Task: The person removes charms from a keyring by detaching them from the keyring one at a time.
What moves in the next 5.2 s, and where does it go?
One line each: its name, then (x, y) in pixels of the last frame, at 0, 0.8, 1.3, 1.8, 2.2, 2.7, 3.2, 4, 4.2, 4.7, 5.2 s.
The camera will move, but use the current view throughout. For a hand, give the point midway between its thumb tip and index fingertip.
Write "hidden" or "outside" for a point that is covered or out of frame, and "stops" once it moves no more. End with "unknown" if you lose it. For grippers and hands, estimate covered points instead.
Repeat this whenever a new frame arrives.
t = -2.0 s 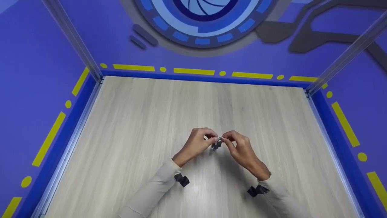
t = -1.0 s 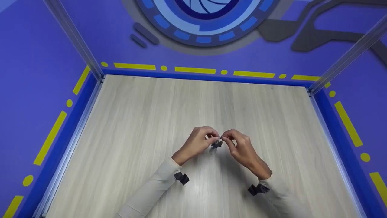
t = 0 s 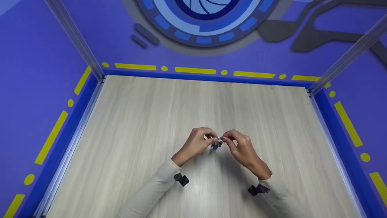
keyring with silver key and charms: (216, 144) (214, 144) (212, 144) (206, 142) stops
gray and blue charm with small ring: hidden (218, 144) (218, 145) (219, 149) (221, 141) (222, 136) (221, 135) stops
left hand: (219, 141) (218, 141) (214, 138) (209, 137) (210, 139) (210, 139) stops
right hand: (225, 140) (224, 142) (225, 142) (224, 145) (226, 136) (226, 129) (225, 128) (220, 135) (217, 139) (213, 145) (215, 145)

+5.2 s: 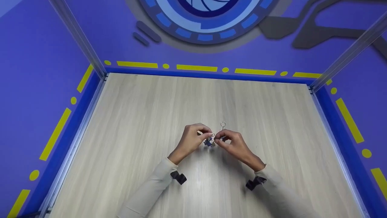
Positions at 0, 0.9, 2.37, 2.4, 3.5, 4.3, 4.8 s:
right hand: (217, 142) (216, 139) (220, 134) (220, 134) (220, 137) stops

